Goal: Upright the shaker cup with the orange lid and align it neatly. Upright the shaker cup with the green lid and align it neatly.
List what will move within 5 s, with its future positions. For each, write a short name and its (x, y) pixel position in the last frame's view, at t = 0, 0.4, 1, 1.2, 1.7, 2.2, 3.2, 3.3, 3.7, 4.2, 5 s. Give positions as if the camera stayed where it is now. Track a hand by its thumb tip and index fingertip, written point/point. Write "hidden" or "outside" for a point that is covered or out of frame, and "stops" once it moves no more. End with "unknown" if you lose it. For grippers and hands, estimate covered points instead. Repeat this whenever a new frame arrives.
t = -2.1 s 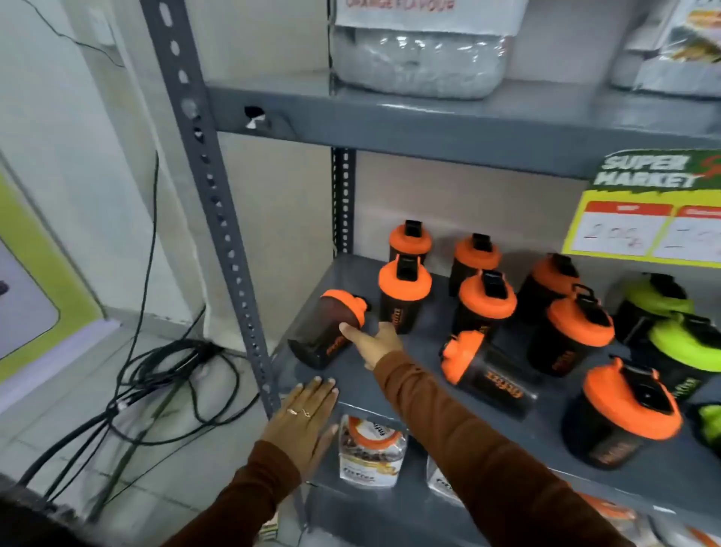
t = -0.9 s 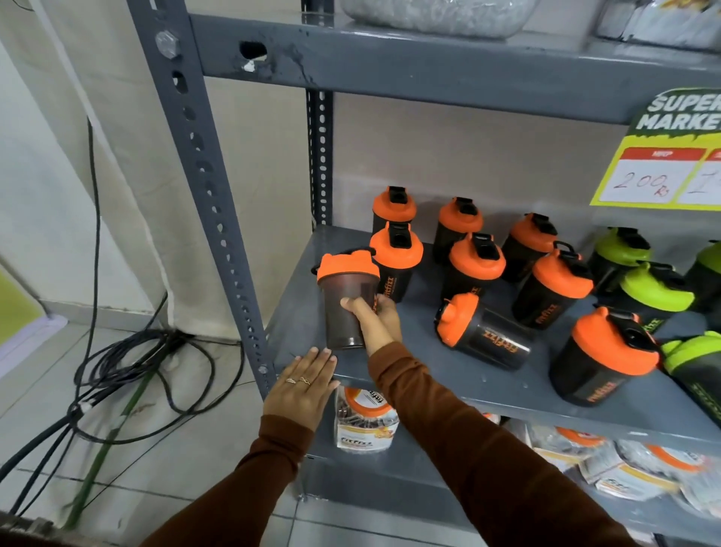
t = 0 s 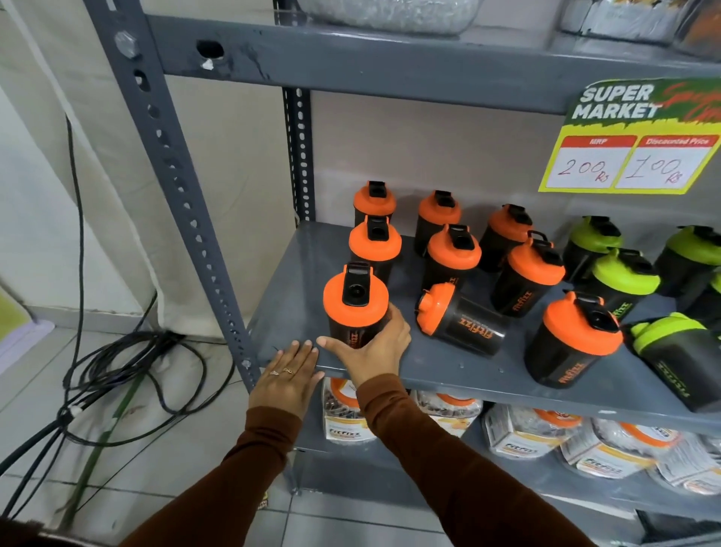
black shaker cup with orange lid: (462, 320) (454, 315) (442, 307) (464, 315) (462, 321) (462, 321) (462, 321) (462, 321) (462, 321) (462, 321) hidden
black shaker cup with green lid: (679, 359) (679, 359) (679, 359) (679, 359) (679, 359) (689, 348) (683, 350) stops
left hand: (318, 354)/(308, 362) (327, 358)/(307, 367) (330, 359)/(307, 367) (341, 381)/(313, 379) (519, 459)/(493, 448) (637, 451)/(622, 402) (623, 423)/(611, 399) (654, 408)/(610, 402) (669, 409)/(606, 403) (683, 411)/(608, 401) outside
right hand: (316, 338)/(382, 304) (425, 330)/(459, 283) (428, 340)/(470, 306) (428, 335)/(483, 321) (574, 387)/(587, 391) (659, 370)/(708, 327) (650, 380)/(693, 342) (655, 387)/(696, 343) outside outside outside

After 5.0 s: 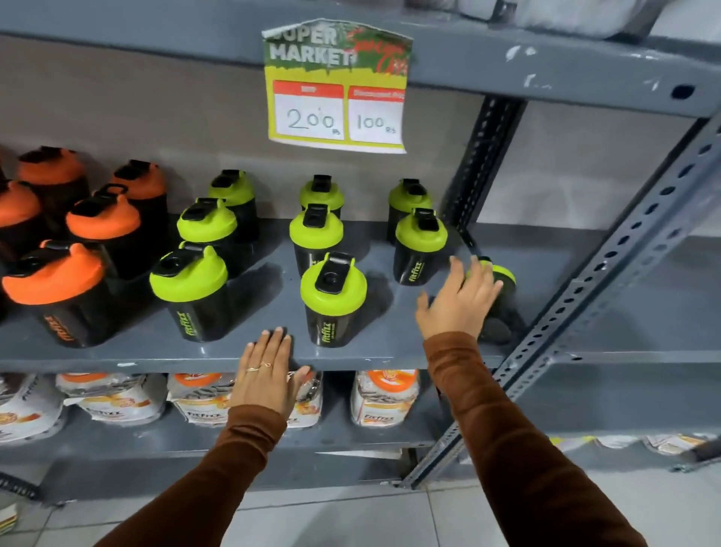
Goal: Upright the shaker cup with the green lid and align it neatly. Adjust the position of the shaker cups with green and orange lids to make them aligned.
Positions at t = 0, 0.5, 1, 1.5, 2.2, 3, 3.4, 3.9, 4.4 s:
black shaker cup with green lid: (333, 300) (333, 300) (333, 300) (333, 300) (326, 301) (318, 301) stops
black shaker cup with green lid: (496, 298) (476, 294) (431, 295) (426, 301) (432, 300) stops
left hand: (307, 352)/(282, 353) (311, 352)/(283, 340) (308, 353)/(282, 330) (337, 352)/(290, 315) (340, 346)/(297, 294) (332, 353)/(290, 296) (329, 348)/(295, 304) (325, 350)/(300, 311) (325, 348)/(300, 310)
right hand: (424, 297)/(457, 264) (442, 319)/(495, 290) (404, 320)/(454, 297) (390, 336)/(456, 300) (405, 334)/(453, 301) (409, 343)/(440, 314) (413, 351)/(436, 319) stops

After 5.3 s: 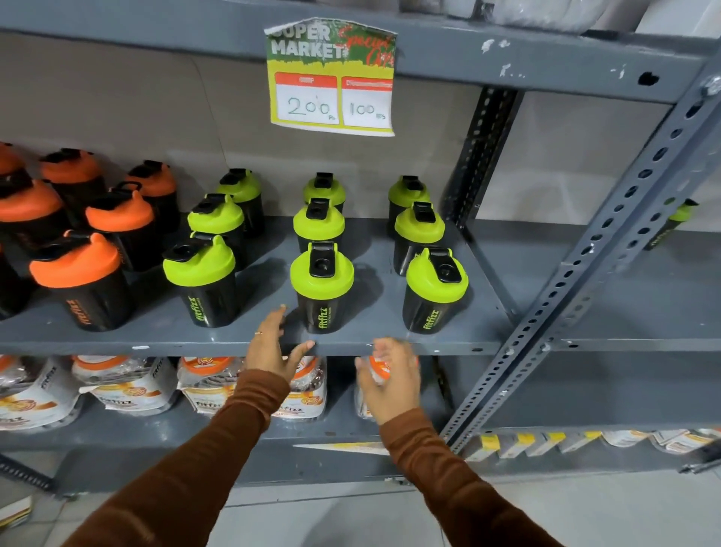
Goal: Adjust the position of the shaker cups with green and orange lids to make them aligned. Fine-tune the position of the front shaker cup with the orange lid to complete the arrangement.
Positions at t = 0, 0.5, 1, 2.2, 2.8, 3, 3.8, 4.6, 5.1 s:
black shaker cup with orange lid: (6, 284) (6, 284) (6, 284) (6, 284) (6, 284) (6, 284) (6, 284) outside outside
left hand: (312, 344)/(285, 308) (139, 320)/(95, 315) (123, 330)/(82, 283) (120, 334)/(94, 298) (119, 331)/(97, 299) (119, 331)/(96, 299) (2, 342)/outside outside outside
right hand: (361, 361)/(374, 346) (186, 319)/(238, 281) (183, 310)/(244, 284) (183, 336)/(236, 292) (190, 328)/(237, 296) (191, 329)/(240, 294) (4, 345)/(16, 331) outside/(37, 269) outside/(37, 275)

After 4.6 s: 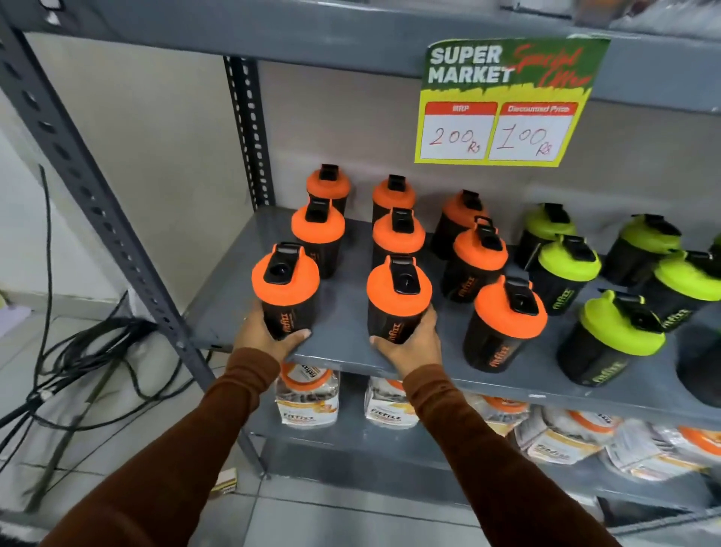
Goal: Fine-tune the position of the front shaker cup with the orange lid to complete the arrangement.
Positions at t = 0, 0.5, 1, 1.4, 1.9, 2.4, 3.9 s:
left hand: (307, 333)/(278, 304) (316, 337)/(290, 310) (315, 340)/(290, 311) stops
right hand: (370, 338)/(416, 300) (371, 342)/(421, 307) (376, 350)/(424, 306) stops

